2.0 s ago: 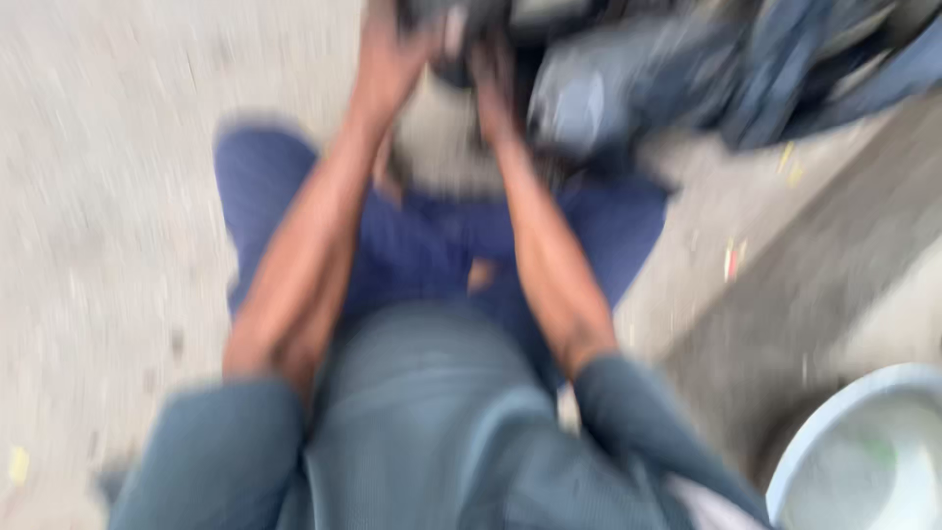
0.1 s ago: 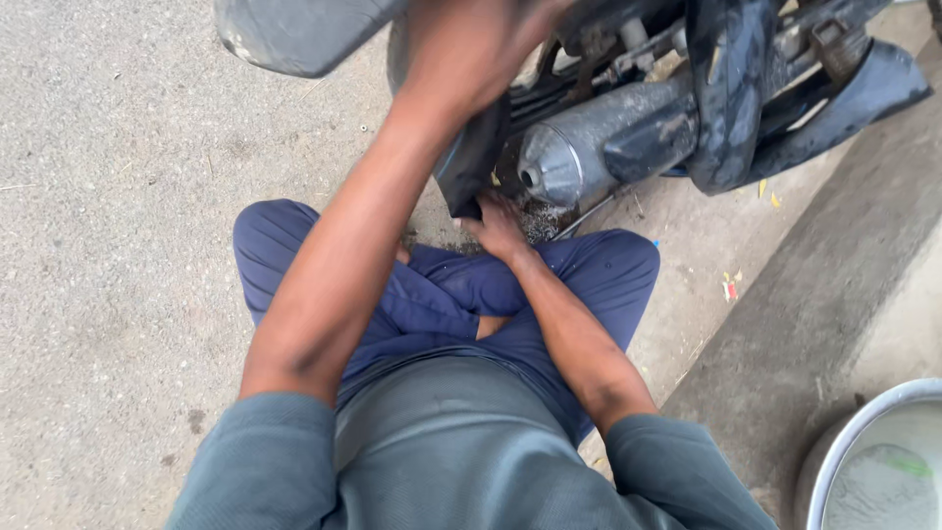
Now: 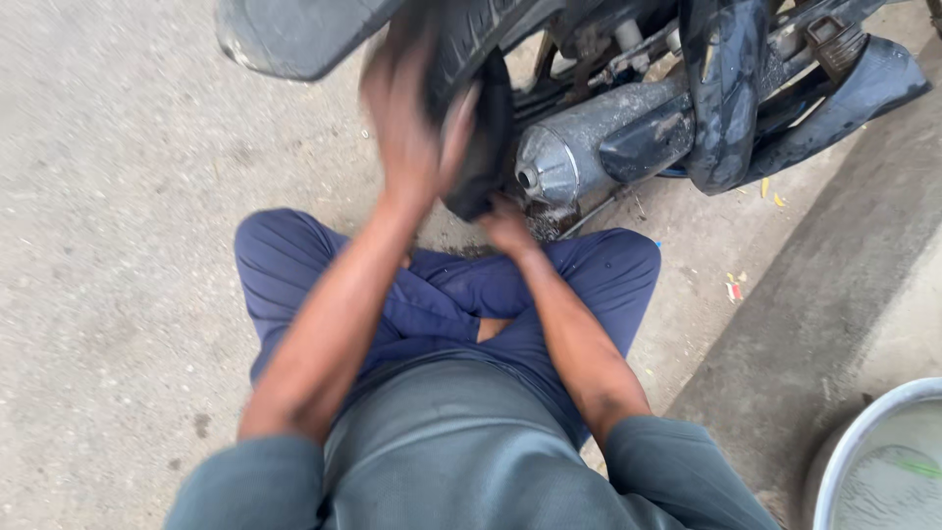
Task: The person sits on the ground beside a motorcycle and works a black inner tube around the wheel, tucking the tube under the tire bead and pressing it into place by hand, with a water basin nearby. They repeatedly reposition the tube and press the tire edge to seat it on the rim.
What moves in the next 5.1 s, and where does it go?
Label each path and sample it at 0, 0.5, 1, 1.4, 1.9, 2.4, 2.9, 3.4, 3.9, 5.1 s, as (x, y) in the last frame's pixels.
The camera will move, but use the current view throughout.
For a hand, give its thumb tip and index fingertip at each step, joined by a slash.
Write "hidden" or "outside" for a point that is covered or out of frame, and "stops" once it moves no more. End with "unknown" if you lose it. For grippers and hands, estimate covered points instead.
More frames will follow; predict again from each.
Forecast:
black rubber inner tube: (724, 103) (720, 101) (718, 93) (717, 82) (716, 84) (714, 85) (718, 75) (726, 80) (721, 102) (722, 113)
motorcycle rear wheel with black tire: (493, 37) (497, 25) (501, 6) outside outside (491, 12) (517, 5) (536, 10) outside (505, 36)
left hand: (476, 98)/(438, 55) (502, 173)/(507, 121) (473, 162)/(469, 128) (473, 122)/(465, 101) (494, 149)/(484, 113) (482, 177)/(479, 141) (434, 202)/(413, 167) (420, 66)/(389, 25) (381, 64)/(412, 47) (387, 24)/(407, 37)
right hand: (469, 207)/(472, 181) (555, 184)/(538, 178) (549, 135)/(552, 112) (522, 90)/(526, 60) (492, 80)/(496, 65) (485, 91)/(483, 84) (461, 102)/(464, 71) (518, 41)/(495, 9) (419, 193)/(442, 145) (458, 109)/(482, 95)

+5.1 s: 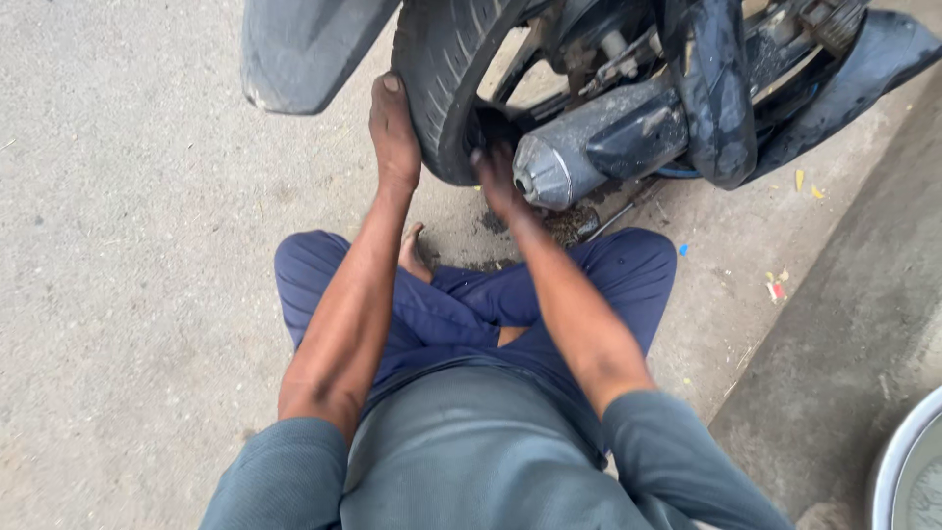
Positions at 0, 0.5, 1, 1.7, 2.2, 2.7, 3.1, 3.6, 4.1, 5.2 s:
black rubber inner tube: (718, 103) (717, 96) (719, 94) (714, 88) (724, 87) (733, 49) (733, 33) (746, 49) (775, 37) (770, 50)
motorcycle rear wheel with black tire: (500, 62) (496, 56) (496, 53) (496, 62) (503, 74) (533, 74) (541, 89) (554, 103) stops
left hand: (385, 63)/(408, 74) (379, 67)/(406, 80) (383, 74)/(408, 80) (396, 117)/(417, 94) (405, 93)/(412, 80) (420, 90)/(430, 88) (418, 107)/(441, 110) (424, 110)/(442, 106) (435, 84)/(443, 88) (433, 74)/(438, 67)
right hand: (465, 133)/(490, 118) (469, 134)/(490, 112) (467, 114)/(455, 111) (478, 155)/(492, 130) (487, 166)/(486, 132) (485, 165)/(478, 142) (484, 160)/(480, 136) (498, 166)/(507, 144) (503, 187)/(521, 135) (516, 160)/(546, 115)

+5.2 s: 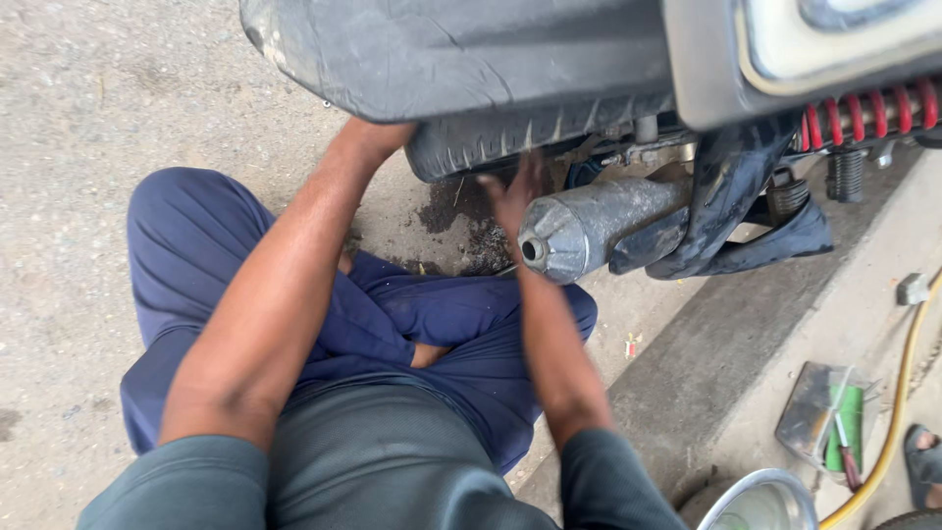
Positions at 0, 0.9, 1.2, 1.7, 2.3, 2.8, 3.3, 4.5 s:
black rubber inner tube: (730, 188) (724, 185) (723, 183) (722, 194) (723, 195) (721, 191) (702, 183) (768, 326)
motorcycle rear wheel with black tire: (552, 135) (543, 132) (538, 135) (537, 145) (537, 144) (559, 126) (532, 111) (596, 108)
left hand: (451, 54)/(449, 37) (427, 71)/(433, 53) (419, 72)/(420, 64) (426, 86)/(417, 79) (419, 85)/(422, 74) (503, 68)/(495, 49) (471, 43)/(470, 29) (471, 378)/(483, 338)
right hand: (478, 167)/(524, 135) (471, 181)/(498, 151) (473, 188)/(501, 156) (473, 194)/(497, 183) (465, 193)/(486, 171) (433, 196)/(440, 141) (446, 187)/(484, 139) (918, 449)/(915, 426)

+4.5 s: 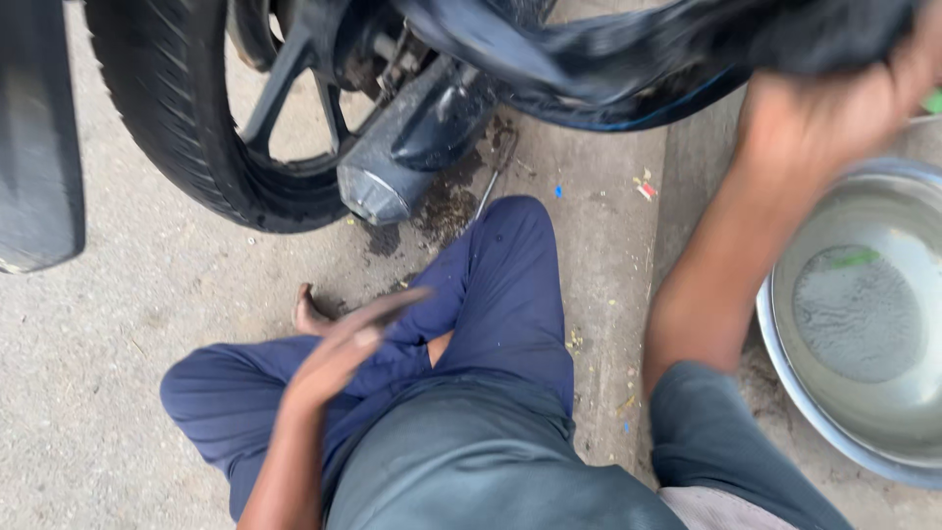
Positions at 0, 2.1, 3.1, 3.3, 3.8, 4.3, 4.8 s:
black rubber inner tube: (662, 59) (187, 240) outside (447, 26) (455, 65) (449, 78) (454, 68)
motorcycle rear wheel with black tire: (265, 81) (265, 81) (265, 81) (244, 128) (259, 118) (268, 101) (297, 126)
left hand: (374, 332)/(417, 295) (111, 245)/(99, 190) unknown
right hand: (912, 6)/outside (505, 106)/(534, 76) (357, 163)/(351, 138) (347, 150)/(345, 127) (353, 154)/(346, 129) (371, 169)/(363, 148) (368, 153)/(363, 133)

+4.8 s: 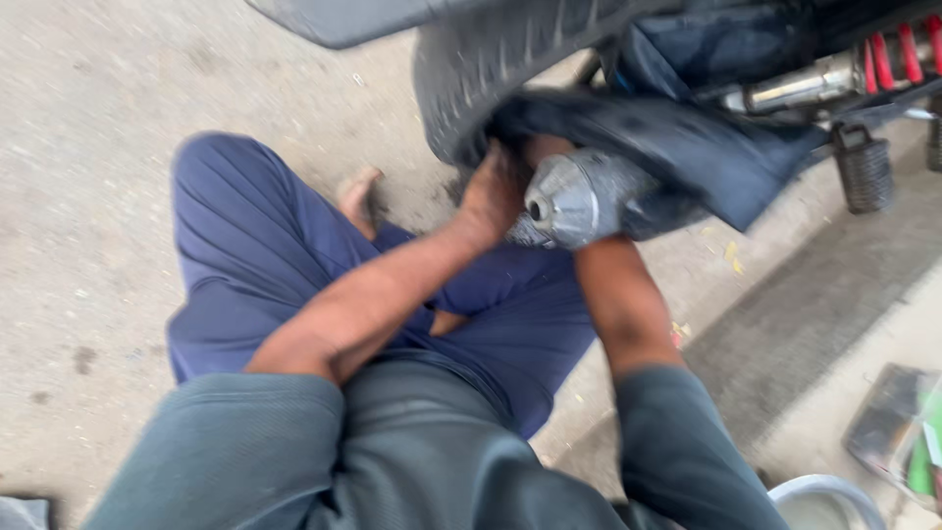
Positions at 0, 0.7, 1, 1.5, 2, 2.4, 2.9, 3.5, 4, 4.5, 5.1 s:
black rubber inner tube: (670, 132) (666, 111) (662, 113) (661, 108) (650, 101) (643, 98) (646, 87) (650, 93) (663, 107) (655, 94) (660, 103)
left hand: (517, 190)/(520, 160) (520, 193)/(523, 166) (498, 197)/(504, 162) (506, 195)/(507, 163) (481, 154)/(503, 122) (491, 169)/(501, 131) (497, 81)/(444, 155) (507, 133)/(444, 147) (509, 127)/(440, 147) (508, 116)/(434, 137) (509, 130)/(441, 147)
right hand: (533, 120)/(545, 98) (508, 123)/(510, 114) (516, 142)/(524, 117) (521, 146)/(518, 103) (514, 157)/(524, 116) (494, 161)/(517, 114) (500, 148)/(518, 116) (508, 144)/(502, 111) (514, 135)/(515, 110) (538, 92)/(519, 95) (535, 83)/(512, 95)

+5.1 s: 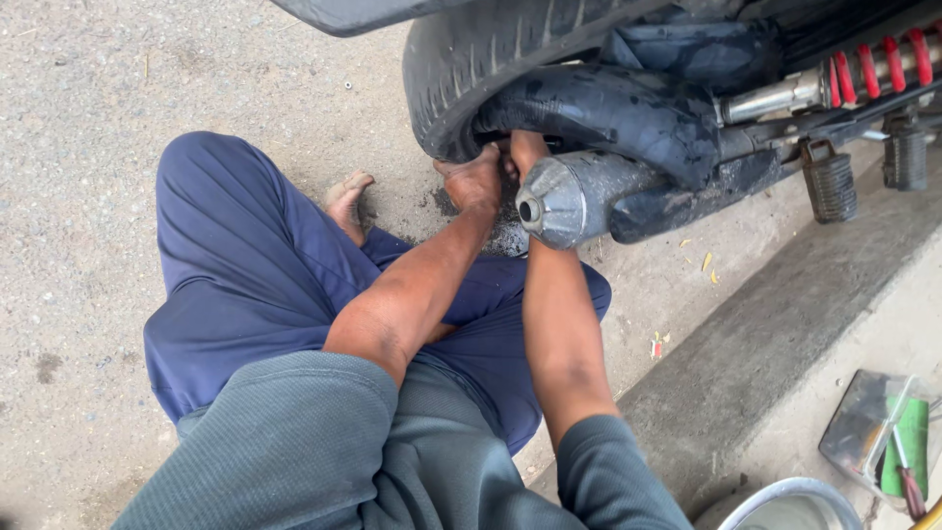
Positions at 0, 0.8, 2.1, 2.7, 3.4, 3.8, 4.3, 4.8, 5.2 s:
black rubber inner tube: (640, 115) (605, 128) (615, 107) (625, 103) (622, 104) (617, 112) (623, 111) (626, 84) (633, 94)
motorcycle rear wheel with black tire: (515, 52) (493, 49) (514, 17) (513, 34) (513, 26) (566, 19) (582, 26) (554, 6) (545, 23)
left hand: (496, 136)/(428, 152) (488, 135)/(422, 131) (496, 110)/(438, 145) (491, 120)/(414, 136) (491, 118)/(421, 125) (510, 116)/(457, 139) (511, 99)/(442, 121) (563, 77)/(557, 38) (516, 157)/(480, 164)
right hand: (521, 92)/(498, 104) (527, 77)/(515, 81) (537, 69)/(518, 71) (523, 79)/(495, 93) (535, 71)/(510, 78) (552, 54)/(523, 63) (554, 53)/(522, 60) (545, 60)/(509, 60) (507, 85)/(510, 90)

